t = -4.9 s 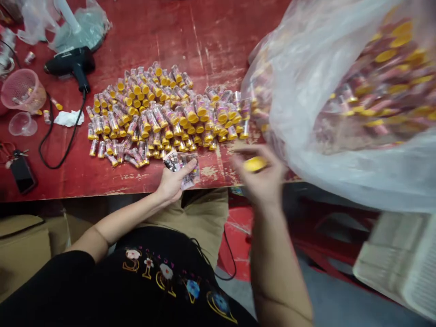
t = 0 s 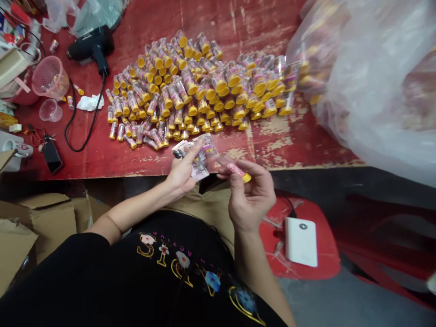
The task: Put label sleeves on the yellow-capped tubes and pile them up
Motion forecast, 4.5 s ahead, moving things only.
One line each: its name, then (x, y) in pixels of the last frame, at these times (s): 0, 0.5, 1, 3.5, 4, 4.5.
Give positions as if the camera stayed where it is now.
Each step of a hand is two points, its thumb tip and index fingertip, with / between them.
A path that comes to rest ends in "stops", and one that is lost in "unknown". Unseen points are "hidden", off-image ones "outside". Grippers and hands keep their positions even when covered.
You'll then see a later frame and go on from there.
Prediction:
stack of printed label sleeves: (193, 156) (196, 157) (191, 166) (194, 145) (206, 150) (199, 154)
yellow-capped tube: (234, 169) (230, 172) (213, 164) hidden hidden hidden
yellow-capped tube: hidden hidden hidden hidden (252, 160) (237, 167)
left hand: (204, 141)/(204, 140) (212, 140)/(207, 147) (212, 156)/(203, 156) (213, 132)/(203, 140) (227, 136)/(214, 146) (218, 135)/(210, 147)
right hand: (233, 174)/(237, 165) (228, 178)/(236, 168) (218, 181)/(222, 163) unknown

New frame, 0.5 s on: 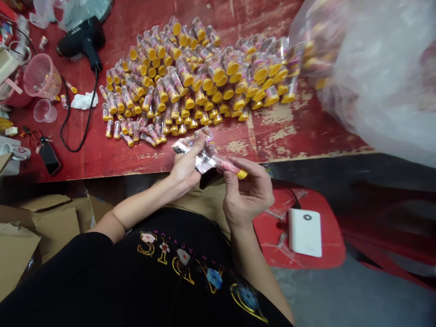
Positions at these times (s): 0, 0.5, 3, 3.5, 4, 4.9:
stack of printed label sleeves: (193, 153) (189, 162) (191, 140) (203, 144) (197, 149) (194, 163)
yellow-capped tube: (229, 166) (211, 159) hidden hidden hidden hidden
yellow-capped tube: hidden hidden hidden (252, 153) (237, 161) (215, 159)
left hand: (210, 134)/(205, 141) (210, 151)/(201, 151) (210, 125)/(200, 134) (225, 129)/(212, 140) (215, 128)/(208, 141) (221, 159)/(209, 162)
right hand: (227, 173)/(236, 162) (217, 176)/(220, 158) unknown

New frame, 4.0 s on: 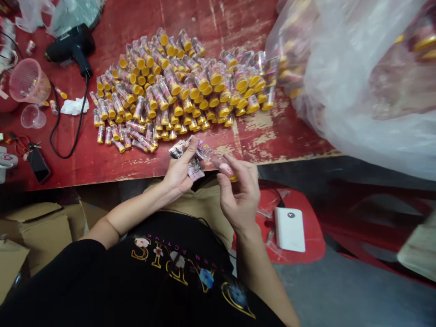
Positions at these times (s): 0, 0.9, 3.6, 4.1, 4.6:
stack of printed label sleeves: (187, 156) (184, 170) (180, 158) (180, 156) (208, 148)
large plastic bag of tubes: (361, 77) (361, 77) hidden (402, 71) (402, 71)
yellow-capped tube: (223, 167) (203, 167) hidden hidden hidden
left hand: (203, 137)/(197, 148) (208, 167)/(198, 169) (194, 151)/(190, 156) (193, 146)/(190, 148) (227, 142)/(219, 144)
right hand: (218, 176)/(224, 157) (211, 179)/(214, 169) outside outside unknown

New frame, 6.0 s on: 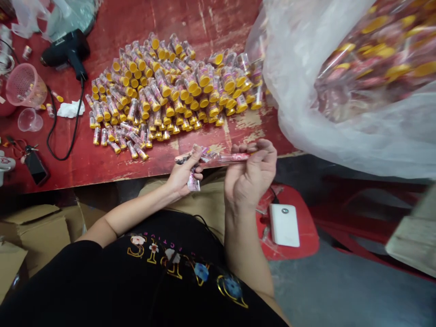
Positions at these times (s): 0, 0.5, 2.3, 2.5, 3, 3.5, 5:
stack of printed label sleeves: (190, 166) (191, 167) (187, 173) (183, 173) (179, 163) (179, 165) (88, 158)
yellow-capped tube: (234, 158) (227, 165) (225, 169) (208, 160) (200, 156) (202, 160) hidden
left hand: (207, 147)/(199, 156) (205, 150)/(200, 158) (204, 155)/(200, 163) (204, 158)/(200, 164) (196, 145)/(194, 159) (201, 156)/(193, 164) (100, 144)/(100, 152)
right hand: (263, 150)/(260, 146) (254, 162)/(250, 157) (228, 171)/(236, 162) (218, 179)/(219, 166) (208, 174)/(215, 158) (208, 174)/(210, 158) unknown

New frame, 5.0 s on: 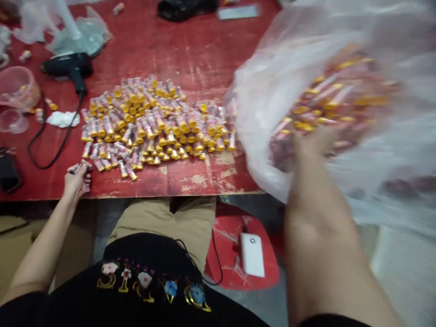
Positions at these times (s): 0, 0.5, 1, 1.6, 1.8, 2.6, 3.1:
stack of printed label sleeves: (80, 170) (158, 187) (158, 186) (161, 181) (161, 178) (164, 185) (167, 190)
yellow-capped tube: hidden hidden (190, 180) (201, 183) (202, 193) (199, 191) (196, 197)
left hand: (96, 157)/(94, 165) (164, 171)/(167, 178) (173, 181)/(169, 182) (177, 172)/(169, 175) (174, 169)/(169, 172) unknown

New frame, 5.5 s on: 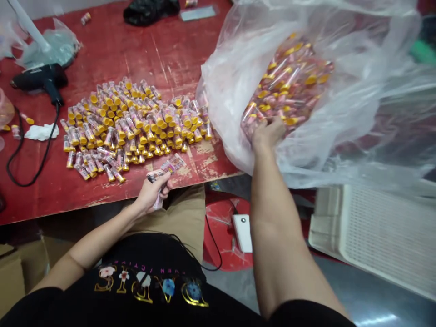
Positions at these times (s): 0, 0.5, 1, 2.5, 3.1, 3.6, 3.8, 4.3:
stack of printed label sleeves: (159, 180) (163, 181) (147, 176) (151, 185) (150, 186) (148, 187) (147, 187) (147, 191)
yellow-capped tube: hidden (188, 165) (179, 176) (190, 182) (180, 187) (176, 191) (172, 192) (167, 191)
left hand: (174, 172)/(169, 184) (177, 169)/(173, 177) (169, 172)/(164, 171) (165, 170)/(160, 175) (161, 170)/(160, 172) (163, 176)/(162, 172) (162, 176)/(160, 173) (163, 182)/(158, 174)
right hand: (258, 105)/(251, 114) (182, 164)/(187, 160) (164, 183)/(170, 169) (191, 181)/(191, 168) (180, 192)/(185, 179) (178, 201)/(184, 189) (173, 204)/(177, 195) (175, 205)/(174, 193)

